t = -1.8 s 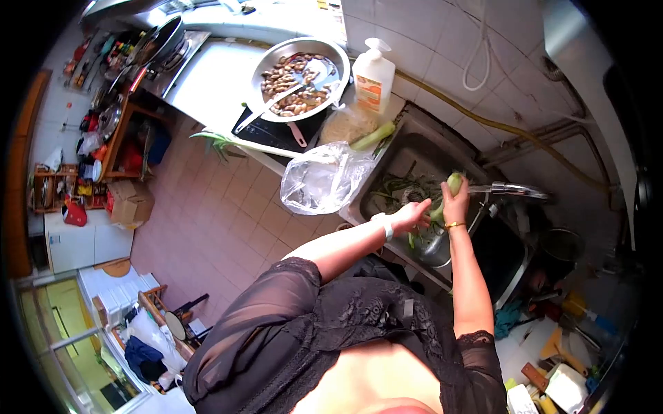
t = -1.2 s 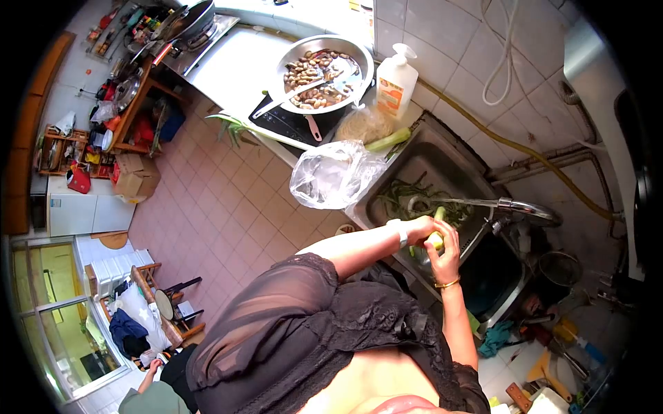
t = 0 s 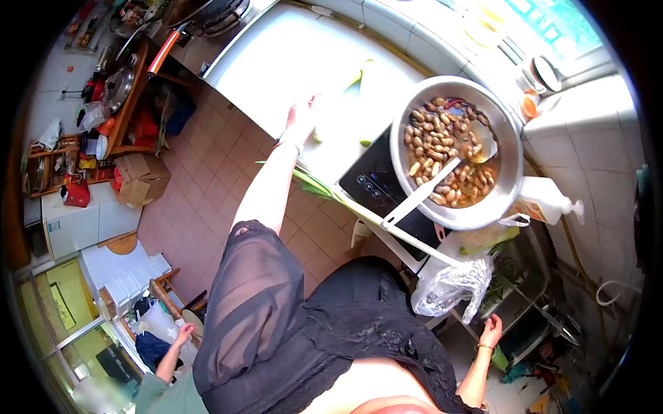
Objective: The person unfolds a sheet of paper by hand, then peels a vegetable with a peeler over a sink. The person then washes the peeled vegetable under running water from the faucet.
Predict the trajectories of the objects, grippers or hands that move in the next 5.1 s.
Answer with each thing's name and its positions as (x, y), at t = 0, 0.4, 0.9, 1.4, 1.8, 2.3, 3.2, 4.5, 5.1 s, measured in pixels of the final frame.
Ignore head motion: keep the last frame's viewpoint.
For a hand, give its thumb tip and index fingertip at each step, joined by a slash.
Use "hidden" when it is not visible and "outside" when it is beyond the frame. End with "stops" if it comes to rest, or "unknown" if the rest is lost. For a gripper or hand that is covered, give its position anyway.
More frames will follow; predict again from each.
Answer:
peeled pale green gourd: (492, 240) (492, 240) (492, 240) (492, 240) (492, 240) (492, 240) (531, 288) (533, 291) (510, 302)
left hand: (320, 99)/(316, 94) (284, 86)/(283, 83) (275, 103)/(272, 103) (494, 327)/(499, 324) (537, 310)/(543, 304) (497, 297)/(507, 286) (523, 314)/(520, 306) (530, 295)/(531, 295) (501, 318)/(506, 306)
right hand: (490, 321)/(494, 315) (484, 326)/(486, 324) (485, 325)/(485, 323) (532, 304)/(530, 298) (534, 293)/(535, 287) (516, 267)/(522, 256) (537, 290)/(529, 291) (528, 314)/(533, 306) (532, 293)/(528, 289)

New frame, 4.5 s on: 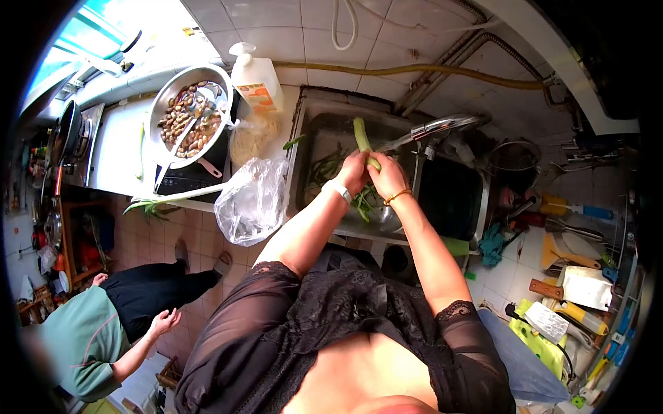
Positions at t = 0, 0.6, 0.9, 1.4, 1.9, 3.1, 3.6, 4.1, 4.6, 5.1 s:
peeled pale green gourd: (365, 145) (359, 176) (364, 162) (367, 152) (355, 157) (366, 181) (369, 185) (367, 191) (365, 188) (299, 176)
left hand: (368, 151)/(376, 152) (360, 198)/(357, 183) (370, 172)/(371, 169) (365, 143)/(374, 148) (363, 160)/(369, 162) (348, 162)/(345, 155) (332, 171)/(336, 164) (331, 181)/(332, 174) (338, 183)/(338, 171) (302, 182)/(306, 175)
right hand: (372, 167)/(373, 155) (365, 147)/(367, 150) (374, 142)/(371, 142) (410, 149)/(408, 147) (390, 154)/(392, 149) (385, 205)/(385, 187) (392, 203)/(393, 186) (392, 205)/(391, 187) (391, 208)/(390, 191) (376, 202)/(369, 193)

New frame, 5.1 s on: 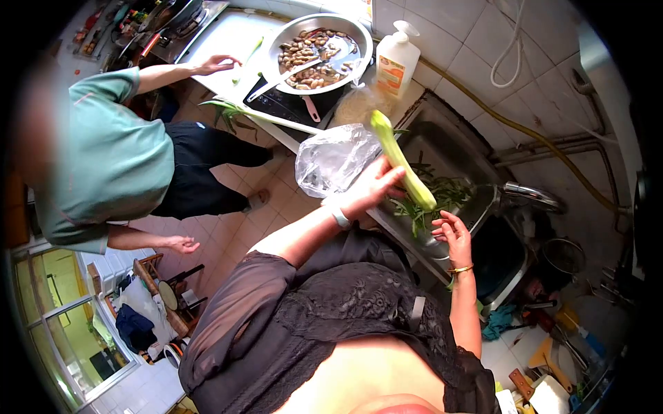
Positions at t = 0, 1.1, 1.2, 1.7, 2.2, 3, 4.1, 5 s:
peeled pale green gourd: (401, 162) (233, 13) (231, 20) (240, 49) stops
peeled pale green gourd: (248, 60) (248, 60) (248, 60) (248, 60) (248, 60) (422, 198) (467, 189) (460, 200)
left hand: (405, 169)/(408, 165) (242, 5)/(244, 11) (240, 16)/(239, 22) (251, 46)/(247, 47) (252, 58)/(255, 59) (422, 205)/(423, 206) (466, 190)/(469, 180) (472, 188)/(474, 194)
right hand: (445, 223)/(443, 212) (390, 229)/(391, 224) (389, 241)/(391, 236) (379, 254)/(380, 251) (387, 231)/(390, 225) (487, 200)/(494, 193) (470, 184)/(480, 179) (479, 221)/(478, 215)

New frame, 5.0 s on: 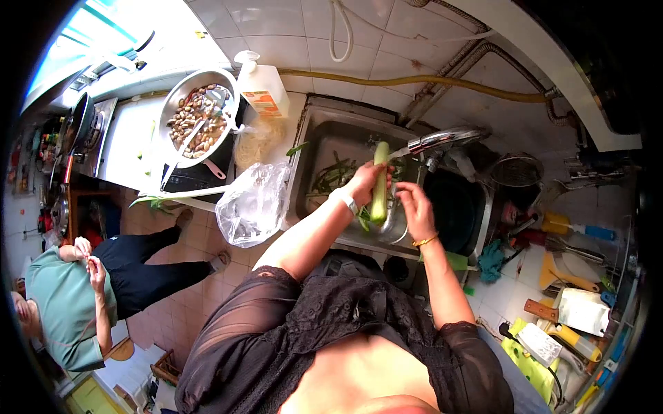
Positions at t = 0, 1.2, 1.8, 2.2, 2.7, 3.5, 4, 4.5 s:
peeled pale green gourd: (380, 181) (369, 199) (362, 205) (327, 196) (256, 217) (208, 217) (210, 246) (185, 254)
left hand: (386, 164)/(392, 167) (363, 222)/(362, 182) (364, 226)/(358, 200) (333, 210)/(323, 194) (260, 226)/(263, 208) (211, 231)/(213, 216) (218, 257)/(208, 234) (193, 269)/(177, 244)
right hand: (403, 193)/(401, 187) (376, 185)/(377, 180) (372, 194)/(373, 180) (353, 181)/(359, 153) (252, 198)/(255, 162) (238, 216)/(242, 213) (220, 227)/(221, 218) (192, 236)/(191, 202)

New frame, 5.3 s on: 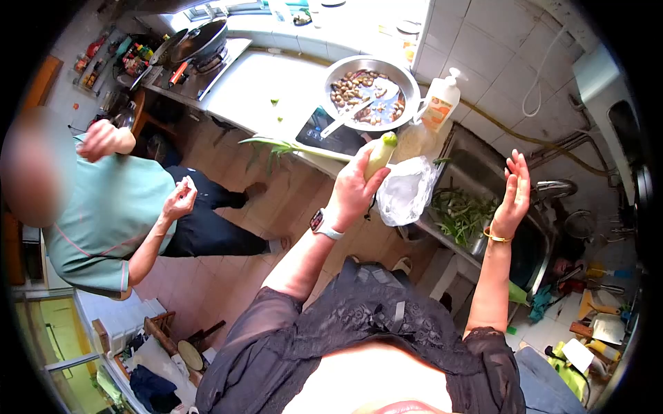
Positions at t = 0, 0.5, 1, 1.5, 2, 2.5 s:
peeled pale green gourd: (377, 162) (378, 180) (380, 195) (390, 178) (333, 140) (275, 115)
left hand: (389, 170)/(377, 143) (387, 192)/(383, 165) (386, 209)/(383, 185) (397, 188)/(390, 163) (313, 165)/(308, 158) (277, 122)/(274, 116)
right hand: (517, 175)/(522, 155) (450, 179)/(451, 160) (434, 166)/(439, 146) (400, 174)/(398, 166) (368, 120)/(366, 119) (303, 116)/(306, 106)

